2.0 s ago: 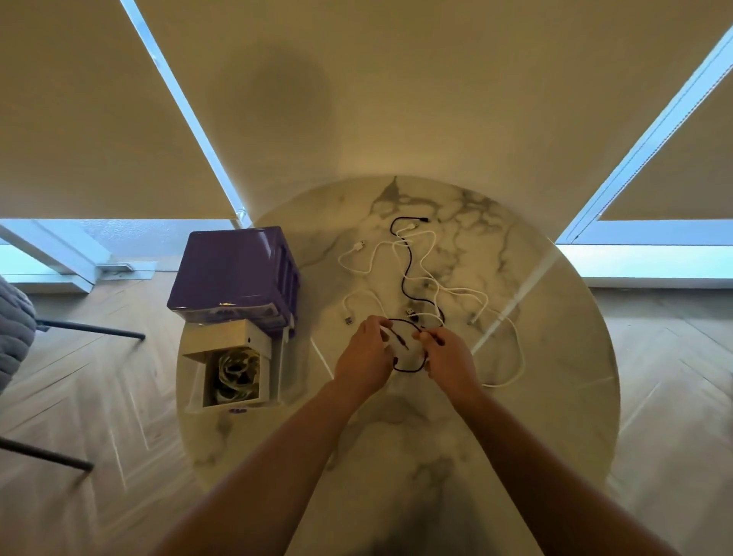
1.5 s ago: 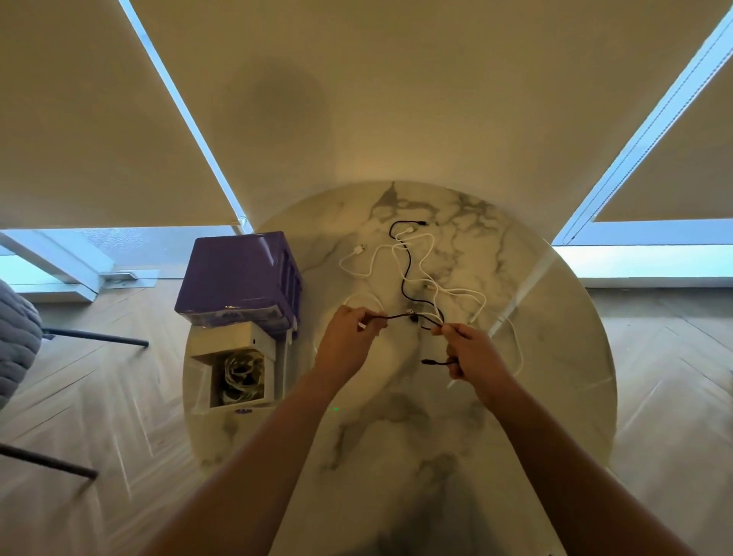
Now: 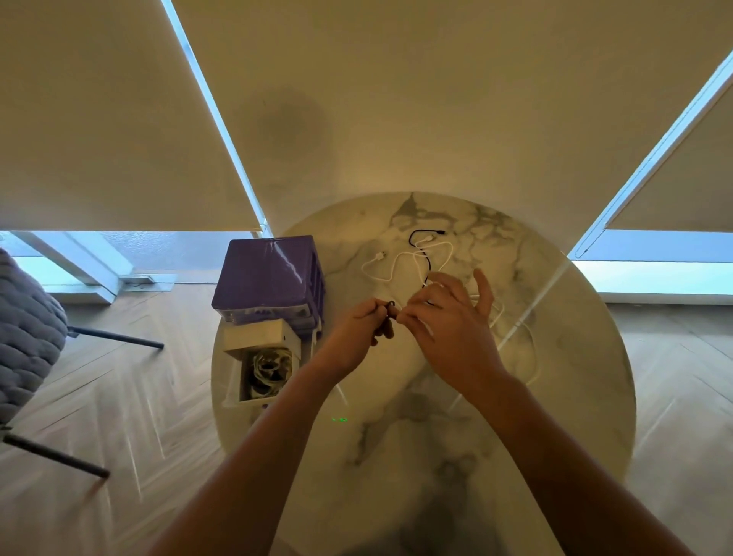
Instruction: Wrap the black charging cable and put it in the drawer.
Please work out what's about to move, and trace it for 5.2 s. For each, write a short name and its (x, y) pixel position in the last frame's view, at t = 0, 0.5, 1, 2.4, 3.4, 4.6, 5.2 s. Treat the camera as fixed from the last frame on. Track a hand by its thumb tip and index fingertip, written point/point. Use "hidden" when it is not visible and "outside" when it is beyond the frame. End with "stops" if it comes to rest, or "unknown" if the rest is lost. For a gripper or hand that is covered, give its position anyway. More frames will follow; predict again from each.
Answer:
short black charging cable: (392, 310) (395, 318) (397, 324) (393, 328) (385, 296) stops
left hand: (382, 308)/(399, 316) (380, 308)/(379, 319) (386, 305)/(398, 317) (384, 305)/(390, 312) (364, 290)/(370, 295) (368, 276)/(368, 281) (365, 285)/(369, 281)
right hand: (404, 312)/(405, 318) (399, 307)/(392, 296) (407, 306)/(402, 312) (403, 307)/(393, 305) (406, 315)/(396, 306) (376, 369)/(362, 342) (392, 347)/(390, 338)

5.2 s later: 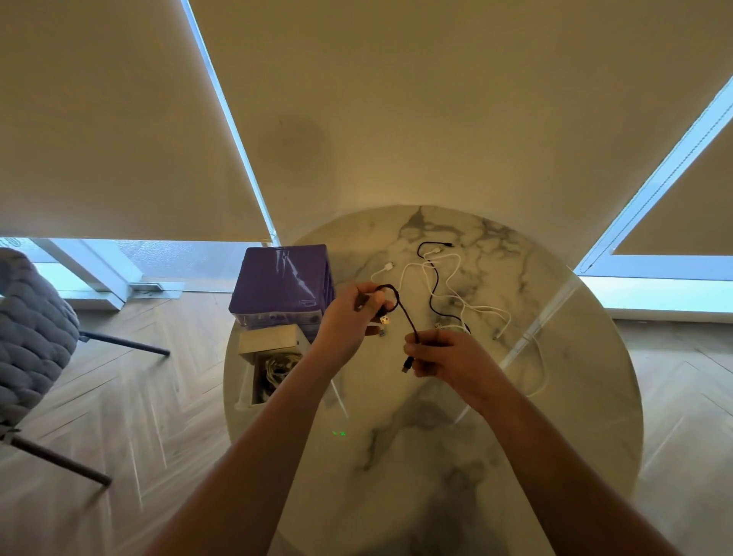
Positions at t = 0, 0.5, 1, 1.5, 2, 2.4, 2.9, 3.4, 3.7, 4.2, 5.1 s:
short black charging cable: (396, 299) (403, 310) (407, 318) (411, 312) (403, 320) (402, 317) (402, 323) (400, 321) (402, 320) (406, 318) (397, 313)
left hand: (380, 290)/(384, 287) (386, 305)/(392, 304) (392, 312)/(396, 310) (398, 305)/(404, 307) (389, 300)/(395, 301) (391, 322)/(401, 308) (400, 305)/(402, 312) (396, 304)/(398, 306) (395, 301)/(398, 304) (397, 301)/(404, 301) (385, 297)/(390, 299)
right hand: (406, 351)/(404, 343) (429, 313)/(426, 302) (416, 322)/(406, 308) (406, 326)/(421, 300) (397, 365)/(392, 340) (418, 323)/(411, 320) (416, 325)/(408, 316) (415, 322)/(407, 312) (416, 320)/(411, 311) (402, 321)/(400, 317) (402, 324)/(399, 310)

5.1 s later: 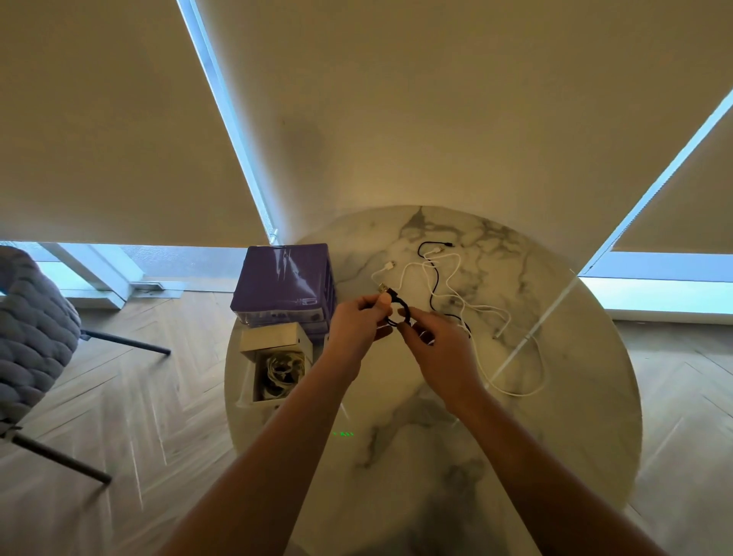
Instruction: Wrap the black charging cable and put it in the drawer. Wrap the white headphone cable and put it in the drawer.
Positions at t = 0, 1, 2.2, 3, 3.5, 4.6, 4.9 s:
short black charging cable: (397, 311) (365, 337) (286, 368) stops
long white cable: (489, 311) (489, 311) (489, 311) (489, 311) (484, 315) (478, 342) (455, 362)
left hand: (385, 295)/(391, 297) (356, 331)/(361, 338) (267, 391)/(246, 370) (273, 382)/(258, 368) (375, 356)/(374, 349) (397, 337)/(390, 342) (400, 319)/(404, 346)
right hand: (403, 322)/(399, 308) (374, 335)/(375, 336) (298, 356)/(303, 358) (319, 357)/(317, 354) (429, 330)/(429, 330) (489, 333)/(486, 336) (470, 350)/(463, 353)

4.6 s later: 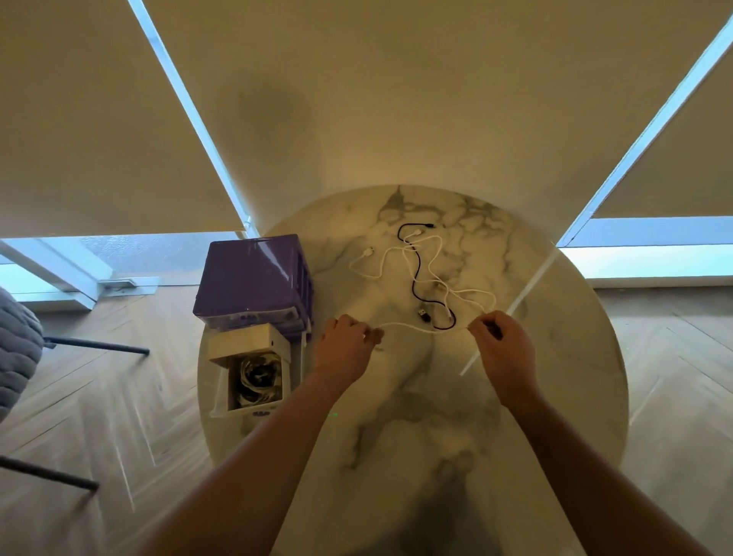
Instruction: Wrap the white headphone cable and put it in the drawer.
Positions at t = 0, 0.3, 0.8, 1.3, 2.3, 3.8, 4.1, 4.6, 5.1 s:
long white cable: (462, 328) (439, 351) (406, 344) (412, 335) (392, 301) (389, 311) (383, 304) (367, 300) (366, 316)
left hand: (376, 331)/(371, 336) (378, 314)/(383, 342) (364, 296)/(382, 300) (357, 297)/(383, 299) (361, 285)/(385, 286) (369, 319)/(400, 332) (355, 303)/(365, 313) (337, 280)/(356, 286) (353, 294)/(374, 300)
right hand: (472, 323)/(469, 327) (453, 343)/(446, 345) (395, 338)/(397, 359) (423, 334)/(422, 351) (412, 312)/(396, 316) (410, 288)/(406, 289) (418, 305)/(412, 308) (399, 346)/(390, 339) (391, 336)/(410, 356)

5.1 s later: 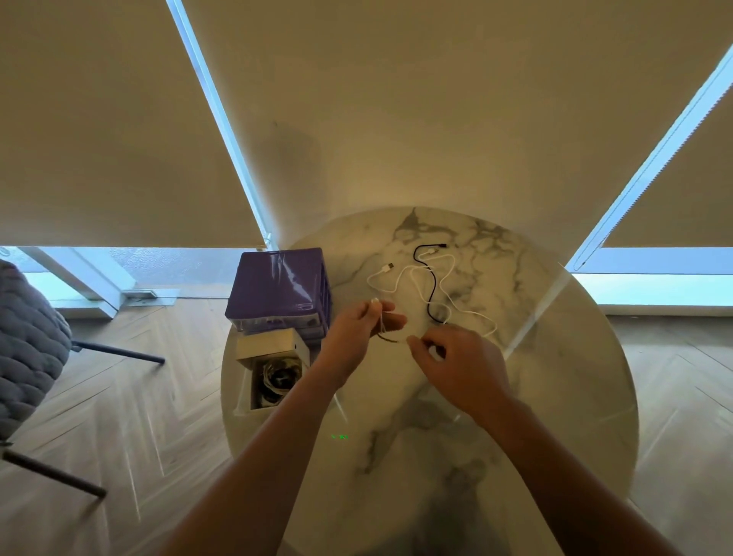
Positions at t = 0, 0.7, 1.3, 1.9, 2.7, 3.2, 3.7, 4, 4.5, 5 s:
long white cable: (385, 324) (404, 316) (395, 312) (397, 313) (413, 317) (408, 315) (412, 314) (413, 314) (393, 290) (401, 297)
left hand: (376, 300)/(395, 307) (391, 306)/(393, 323) (378, 293)/(375, 314) (385, 292)/(391, 316) (398, 309)/(414, 307) (398, 301)/(406, 300) (404, 306)/(410, 310) (399, 305)/(409, 306) (373, 285)/(384, 285) (383, 294)/(394, 293)
right hand: (411, 339)/(428, 358) (428, 316)/(411, 312) (425, 310)/(411, 286) (408, 307)/(398, 315) (429, 306)/(423, 316) (421, 309)/(412, 314) (428, 305)/(419, 309) (427, 302)/(418, 305) (424, 354)/(410, 355) (435, 319)/(418, 323)

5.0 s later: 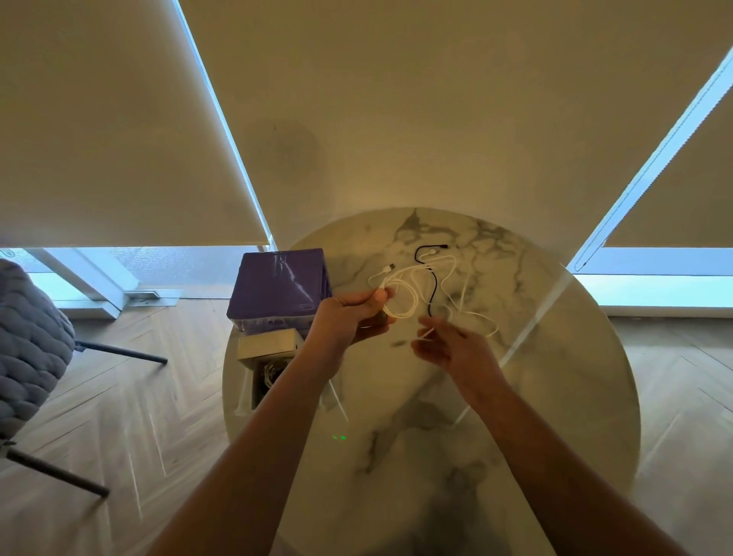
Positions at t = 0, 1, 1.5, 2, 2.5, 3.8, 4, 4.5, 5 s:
long white cable: (402, 298) (397, 292) (381, 276) (396, 280) (399, 285) (387, 304) (389, 306) (397, 318) (400, 320)
left hand: (384, 294)/(394, 294) (381, 288)/(387, 284) (363, 270)/(370, 266) (380, 277)/(388, 269) (383, 280)/(390, 272) (378, 286)/(386, 284) (380, 289)/(386, 284) (388, 302)/(397, 294) (392, 303)/(397, 295)
right hand: (435, 320)/(418, 324) (397, 357)/(394, 335) (454, 396)/(446, 389) (407, 296)/(403, 305) (410, 298)/(403, 301) (419, 346)/(411, 344) (418, 373)/(410, 371) (442, 308)/(433, 303) (408, 321)/(396, 308)

